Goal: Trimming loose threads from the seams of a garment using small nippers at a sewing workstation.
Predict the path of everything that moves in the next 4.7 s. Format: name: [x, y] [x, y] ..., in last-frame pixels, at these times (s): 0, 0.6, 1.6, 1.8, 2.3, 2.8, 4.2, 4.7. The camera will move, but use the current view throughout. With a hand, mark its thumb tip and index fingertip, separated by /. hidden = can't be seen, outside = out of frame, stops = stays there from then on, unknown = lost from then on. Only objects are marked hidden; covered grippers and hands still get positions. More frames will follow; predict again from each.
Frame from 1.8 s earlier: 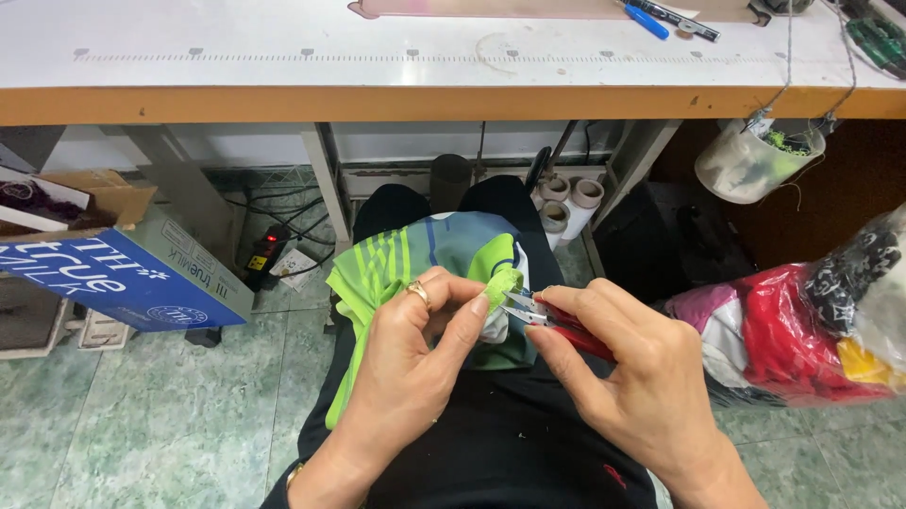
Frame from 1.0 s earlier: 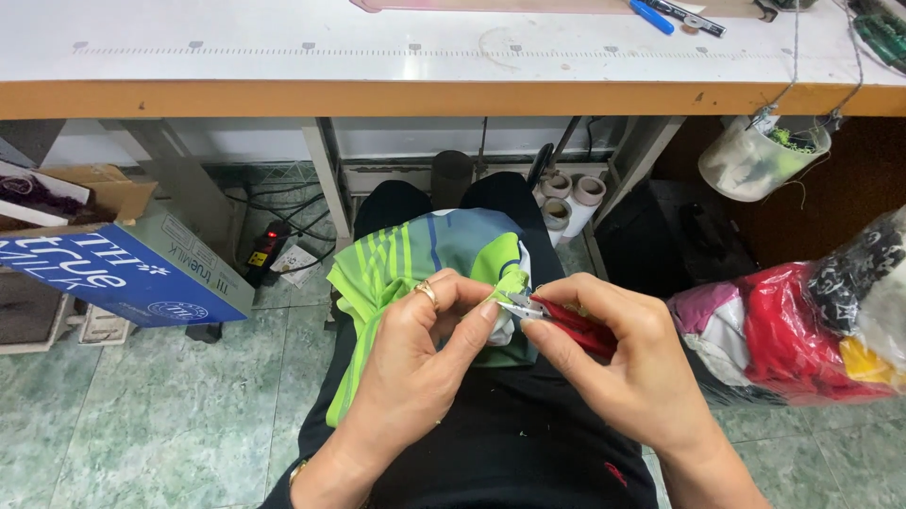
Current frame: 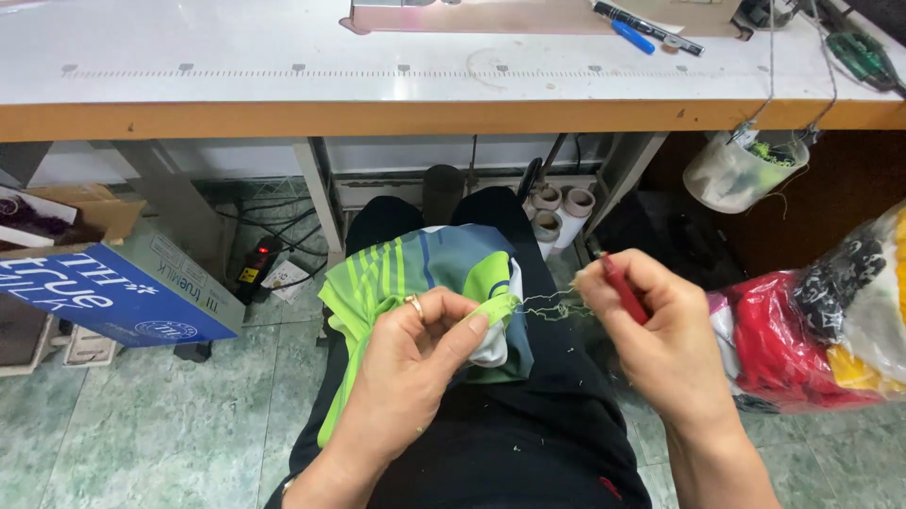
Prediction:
red-handled nippers: [616, 280] [649, 257] [546, 339] [547, 336] [540, 332] [543, 319] [549, 331] [542, 339]
left hand: [485, 319]/[490, 332] [455, 306]/[474, 322] [462, 308]/[484, 328] [467, 314]/[487, 329] [478, 325]/[494, 326] [489, 327]/[497, 333] [471, 320]/[489, 316] [475, 320]/[489, 326]
right hand: [589, 279]/[588, 298] [589, 269]/[584, 275] [520, 350]/[531, 324] [522, 347]/[531, 322] [515, 344]/[524, 325] [502, 321]/[508, 331] [528, 347]/[534, 317] [518, 347]/[529, 321]

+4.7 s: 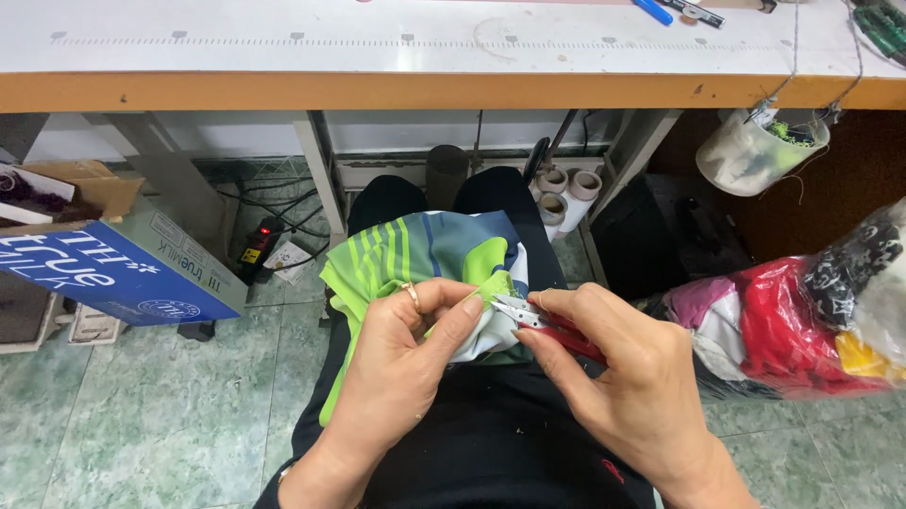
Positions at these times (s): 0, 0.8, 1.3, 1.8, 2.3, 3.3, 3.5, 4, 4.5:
red-handled nippers: [549, 324] [571, 297] [656, 238] [550, 328] [546, 322] [656, 242] [606, 276] [546, 331] [542, 324]
right hand: [524, 331]/[537, 304] [525, 308]/[536, 286] [616, 233]/[621, 261] [524, 338]/[534, 312] [520, 331]/[533, 308] [617, 234]/[619, 264] [578, 284]/[583, 252] [519, 337]/[535, 314] [516, 336]/[529, 313]

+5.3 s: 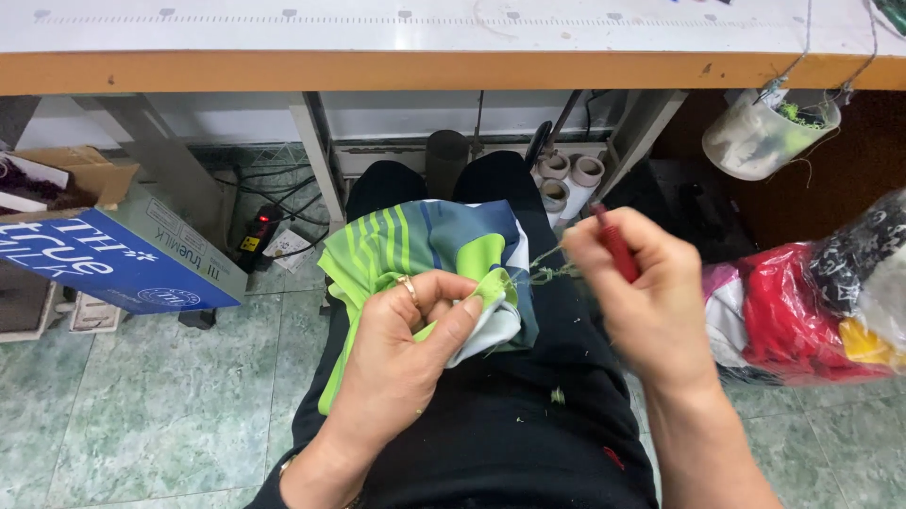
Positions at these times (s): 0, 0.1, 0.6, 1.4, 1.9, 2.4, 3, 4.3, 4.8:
red-handled nippers: [613, 242] [623, 245] [559, 314] [554, 313] [553, 314] [550, 315] [565, 289] [571, 311] [556, 319]
right hand: [578, 235]/[576, 261] [597, 242]/[590, 262] [533, 327]/[548, 306] [525, 325]/[533, 311] [527, 326]/[534, 315] [522, 329]/[528, 320] [524, 285]/[538, 304] [552, 323]/[543, 286] [532, 333]/[537, 305]

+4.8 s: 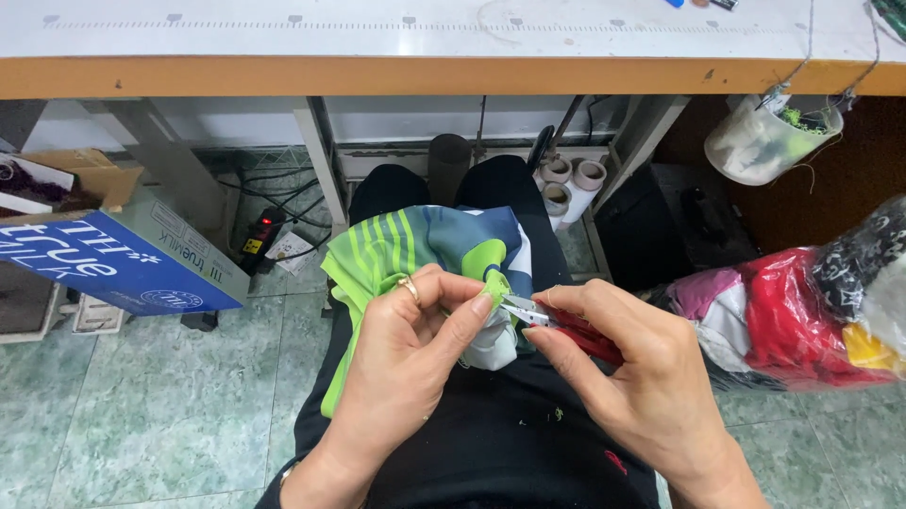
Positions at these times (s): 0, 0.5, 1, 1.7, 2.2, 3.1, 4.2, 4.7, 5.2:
red-handled nippers: [558, 321] [553, 318] [551, 299] [571, 304] [558, 326] [555, 292] [558, 324] [562, 317] [554, 315]
right hand: [534, 335]/[539, 307] [526, 332]/[535, 306] [512, 300]/[518, 306] [553, 321]/[551, 288] [534, 336]/[543, 307] [521, 296]/[533, 308] [535, 342]/[554, 317] [539, 330]/[559, 312] [530, 328]/[546, 318]

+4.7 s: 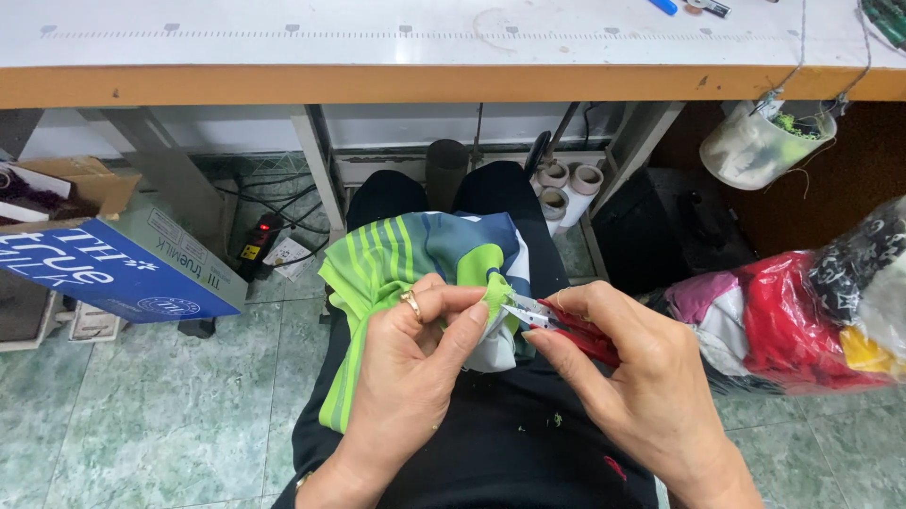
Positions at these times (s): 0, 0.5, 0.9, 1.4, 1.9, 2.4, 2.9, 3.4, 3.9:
green and blue striped jersey: [423, 271] [423, 272] [425, 272] [423, 279] [427, 280] [431, 273] [428, 287] [432, 279] [448, 272]
red-handled nippers: [558, 322] [550, 320] [573, 304] [561, 294] [720, 213] [728, 225] [705, 242] [638, 292] [589, 310]
left hand: [485, 312]/[495, 300] [487, 318]/[498, 302] [491, 320]/[501, 309] [505, 326]/[505, 329] [485, 315]/[496, 318] [456, 302]/[467, 313] [474, 339]/[465, 341] [459, 294]/[468, 334] [463, 309]/[475, 311]
right hand: [535, 336]/[555, 318] [526, 334]/[542, 323] [530, 315]/[534, 283] [523, 295]/[528, 308] [665, 226]/[662, 254] [671, 231]/[681, 259] [654, 240]/[648, 261] [571, 295]/[568, 289] [541, 313]/[531, 313]

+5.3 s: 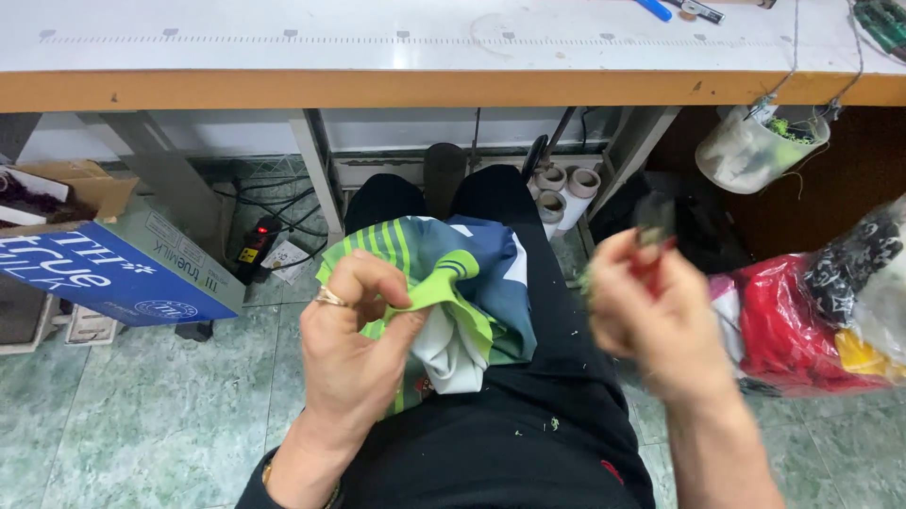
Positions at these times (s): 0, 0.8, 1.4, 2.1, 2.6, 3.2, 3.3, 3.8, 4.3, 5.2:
green and blue striped jersey: [435, 297] [429, 295] [454, 302] [462, 287] [480, 319] [460, 307] [460, 305] [466, 306] [447, 294] [430, 304]
red-handled nippers: [651, 247] [540, 262] [720, 222] [563, 304] [630, 279] [576, 284] [573, 287] [587, 287] [658, 267] [661, 241]
left hand: [426, 297]/[402, 305] [418, 330]/[390, 334] [456, 266]/[466, 252] [483, 246]/[502, 190] [505, 278]/[497, 310] [490, 251]/[485, 292] [493, 253]/[483, 298] [495, 266]/[487, 310] [442, 240]/[454, 278] [364, 204]/[359, 268]
right hand: [597, 269]/[604, 273] [493, 285]/[499, 290] [654, 233]/[658, 258] [516, 288]/[547, 268] [614, 317]/[597, 331] [534, 288]/[535, 300] [529, 290]/[534, 299] [550, 307]/[551, 300] [602, 280]/[619, 288] [608, 251]/[619, 263]

